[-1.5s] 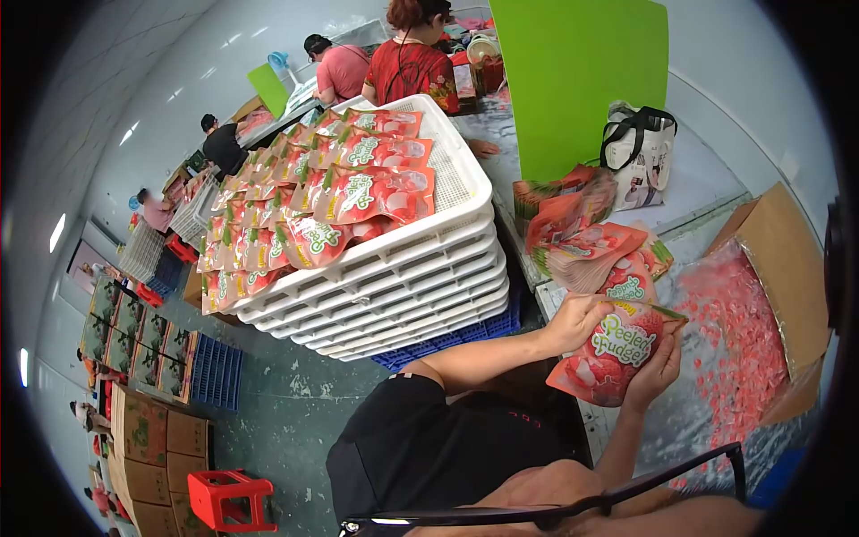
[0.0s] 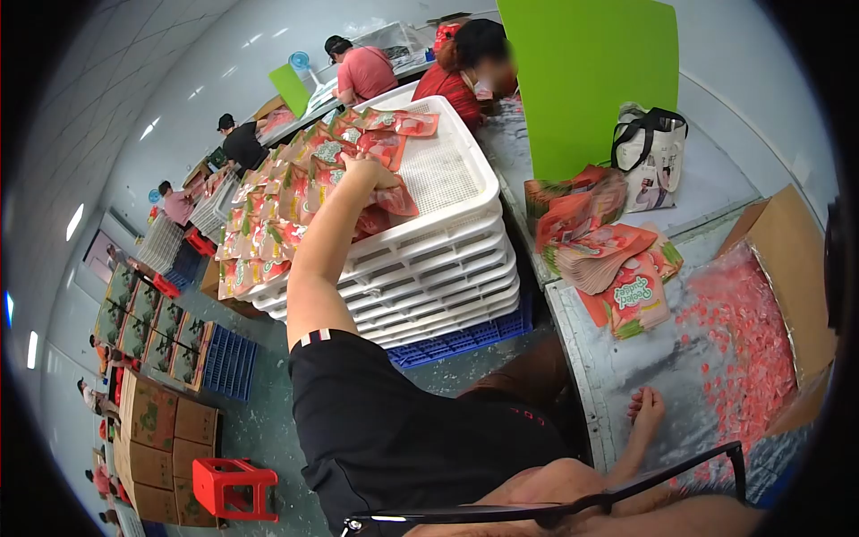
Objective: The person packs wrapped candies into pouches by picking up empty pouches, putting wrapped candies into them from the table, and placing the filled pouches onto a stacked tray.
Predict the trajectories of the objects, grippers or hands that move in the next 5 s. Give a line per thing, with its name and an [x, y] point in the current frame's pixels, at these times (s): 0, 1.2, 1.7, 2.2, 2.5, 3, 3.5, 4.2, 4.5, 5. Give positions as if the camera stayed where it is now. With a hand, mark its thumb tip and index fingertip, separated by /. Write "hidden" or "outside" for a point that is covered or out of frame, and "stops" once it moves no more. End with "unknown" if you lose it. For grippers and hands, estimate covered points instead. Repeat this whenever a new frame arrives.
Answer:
red candy pouch: [635, 295] [635, 295] [643, 295] [642, 300] [634, 331] [627, 338] [624, 351] [616, 393] [611, 412] [604, 411]
left hand: [400, 183]/[379, 161] [440, 98]/[434, 93] [639, 336]/[639, 319] [632, 343]/[624, 331] [642, 349]/[631, 341] [671, 438]/[671, 437] [631, 511]/outside [625, 465]/[699, 440] [601, 425]/[640, 420] [598, 422]/[627, 410]
right hand: [649, 388]/[640, 390] [643, 392]/[636, 393] [643, 397]/[638, 397] [644, 366]/[653, 359] [626, 372]/[640, 359] [621, 385]/[624, 371] [615, 385]/[615, 380] [634, 399]/[636, 387] [613, 426]/[603, 416] [681, 479]/[687, 486]

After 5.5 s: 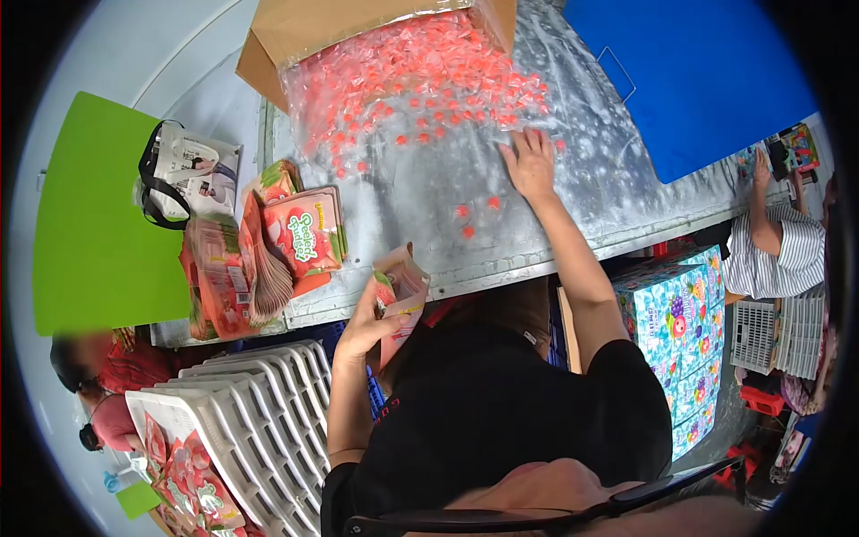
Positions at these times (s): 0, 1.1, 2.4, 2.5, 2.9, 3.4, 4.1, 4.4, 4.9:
red candy pouch: [399, 301] [382, 271] [392, 266] [389, 268] [386, 268] [378, 265] [384, 252] [385, 253] [368, 260]
handful of wrapped red candies: hidden hidden hidden hidden hidden hidden [412, 200] [390, 230] hidden
left hand: [404, 322]/[394, 266] [415, 286]/[391, 228] [416, 286]/[363, 236] [413, 287]/[362, 237] [409, 290]/[359, 242] [402, 286]/[351, 238] [414, 272]/[362, 222] [419, 274]/[364, 223] [403, 273]/[355, 239]
right hand: [503, 151]/[516, 134] [425, 256]/[417, 243] [433, 165]/[432, 142] [447, 145]/[442, 127] [404, 166]/[398, 129] [384, 161]/[375, 134] [408, 169]/[405, 180] [391, 204]/[380, 210] [430, 123]/[432, 105]

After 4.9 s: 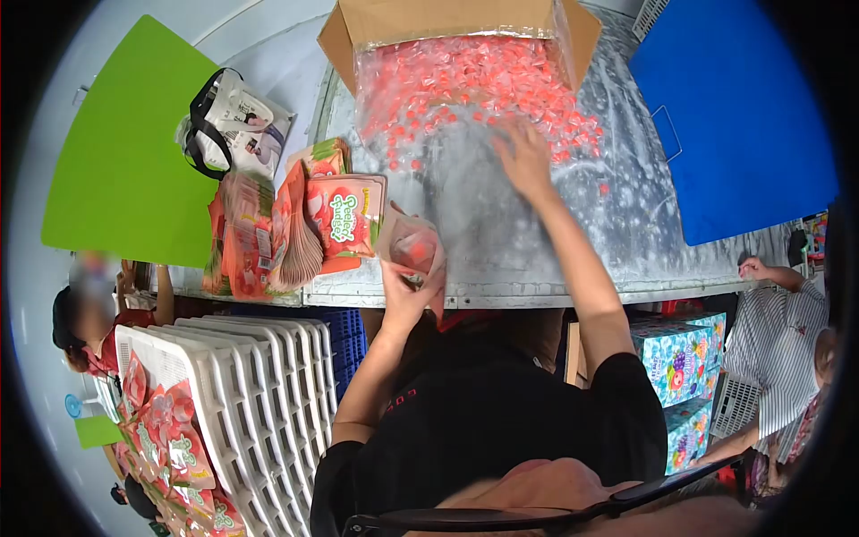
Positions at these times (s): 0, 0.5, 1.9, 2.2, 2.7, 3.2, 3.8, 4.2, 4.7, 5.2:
red candy pouch: [412, 255] [403, 264] [391, 267] [392, 266] [344, 275] [400, 266] [418, 245] [400, 250] [424, 267] [411, 262]
handful of wrapped red candies: hidden [496, 193] [469, 199] [464, 199] [455, 199] [443, 199] [404, 233] hidden hidden hidden
left hand: [442, 275]/[404, 232] [428, 285]/[394, 243] [418, 287]/[381, 247] [420, 284]/[383, 247] [367, 285]/[333, 260] [425, 278]/[375, 234] [446, 267]/[389, 217] [417, 273]/[361, 217] [427, 262]/[434, 258] [372, 248]/[393, 243]
right hand: [497, 140]/[502, 123] [548, 166]/[526, 151] [470, 207]/[467, 180] [443, 233]/[435, 201] [395, 260]/[395, 242] [436, 182]/[428, 182] [415, 225]/[408, 207] [433, 270]/[427, 261] [452, 273]/[457, 275] [444, 227]/[449, 213]

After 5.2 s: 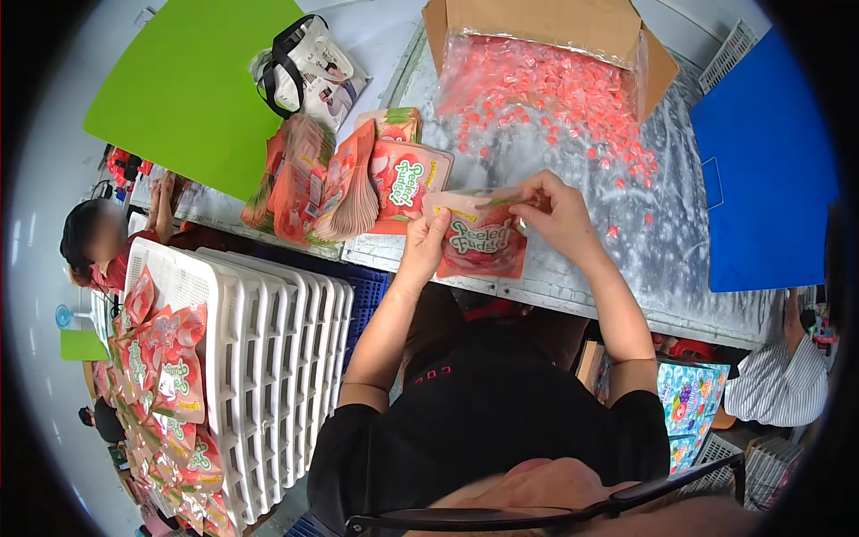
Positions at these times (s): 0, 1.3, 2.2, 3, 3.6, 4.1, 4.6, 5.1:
red candy pouch: [479, 234] [466, 237] [425, 259] [397, 236] [290, 214] [151, 305] stops
left hand: [443, 211]/[462, 214] [441, 214]/[448, 223] [383, 228]/[396, 223] [347, 233]/[382, 220] [223, 245]/[256, 230] [128, 307]/[108, 312] [161, 304]/[147, 304] [433, 200]/[413, 187]
right hand: [519, 208]/[528, 196] [484, 194]/[480, 187] [441, 212]/[438, 208] [440, 190]/[431, 192] [405, 181]/[389, 184] [438, 222]/[435, 231] [465, 231]/[465, 237] [489, 243]/[486, 248]

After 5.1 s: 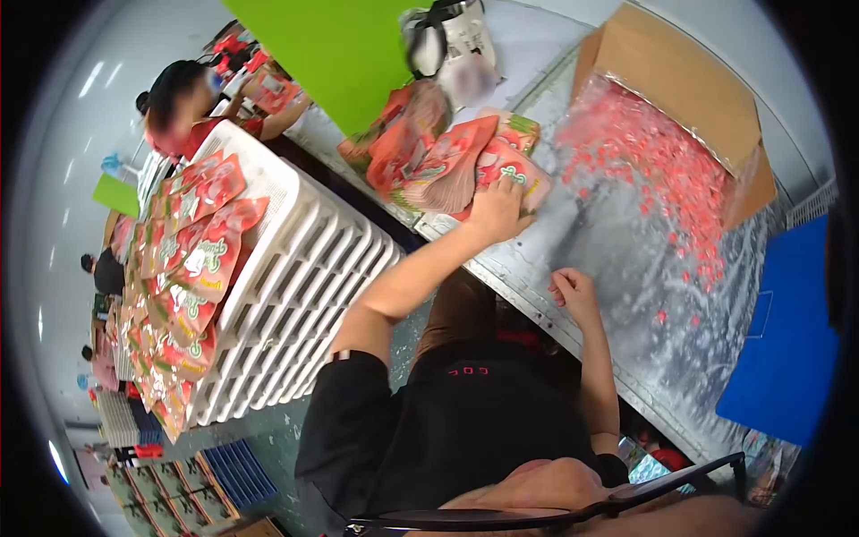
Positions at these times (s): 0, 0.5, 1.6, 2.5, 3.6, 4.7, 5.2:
red candy pouch: [513, 177] [512, 181] [538, 296] [566, 241] [491, 280] [490, 279] [519, 269]
handful of wrapped red candies: hidden hidden hidden hidden [581, 248] [584, 260] [589, 275]
left hand: [526, 214]/[514, 194] [522, 221]/[509, 219] [540, 328]/[591, 276] [571, 230]/[594, 247] [488, 275]/[525, 268] [489, 294]/[514, 247] [515, 294]/[541, 243]
right hand: [556, 275]/[551, 279] [552, 259]/[556, 249] [544, 319]/[534, 308] [691, 104]/[685, 97] [566, 272]/[580, 245] [563, 280]/[586, 255] [583, 263]/[583, 263]

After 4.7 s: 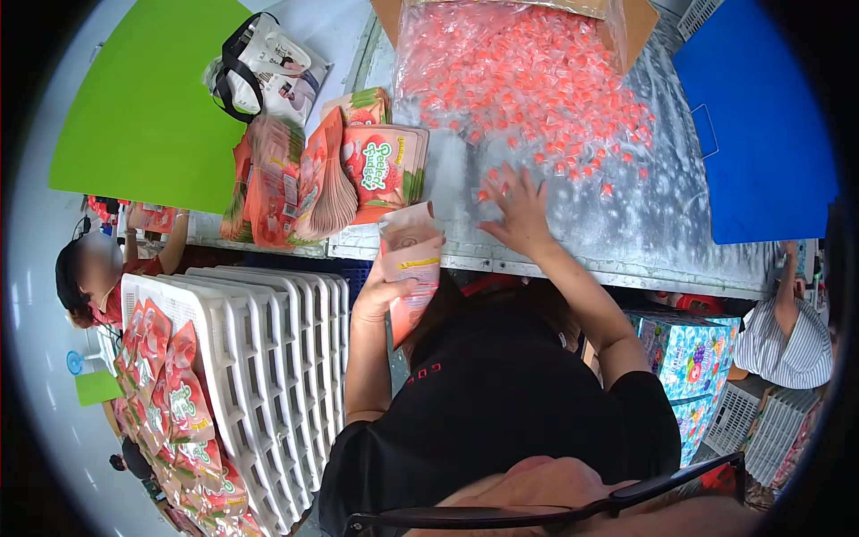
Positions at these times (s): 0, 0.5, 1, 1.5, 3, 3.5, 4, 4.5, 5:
red candy pouch: [411, 268] [433, 240] [452, 238] [465, 227] [425, 229] [456, 224] [466, 218] [462, 215] [452, 223]
left hand: [414, 287]/[415, 223] [444, 264]/[436, 204] [472, 261]/[465, 203] [480, 249]/[462, 194] [446, 246]/[406, 208] [478, 248]/[457, 198] [487, 244]/[461, 192] [473, 241]/[445, 187] [466, 245]/[435, 192]
right hand: [486, 219]/[493, 183] [494, 192]/[496, 190] [477, 190]/[481, 185] [521, 170]/[503, 170] [486, 207]/[487, 189] [506, 173]/[495, 178] [506, 169]/[492, 179] [529, 161]/[537, 140] [579, 168]/[560, 156]

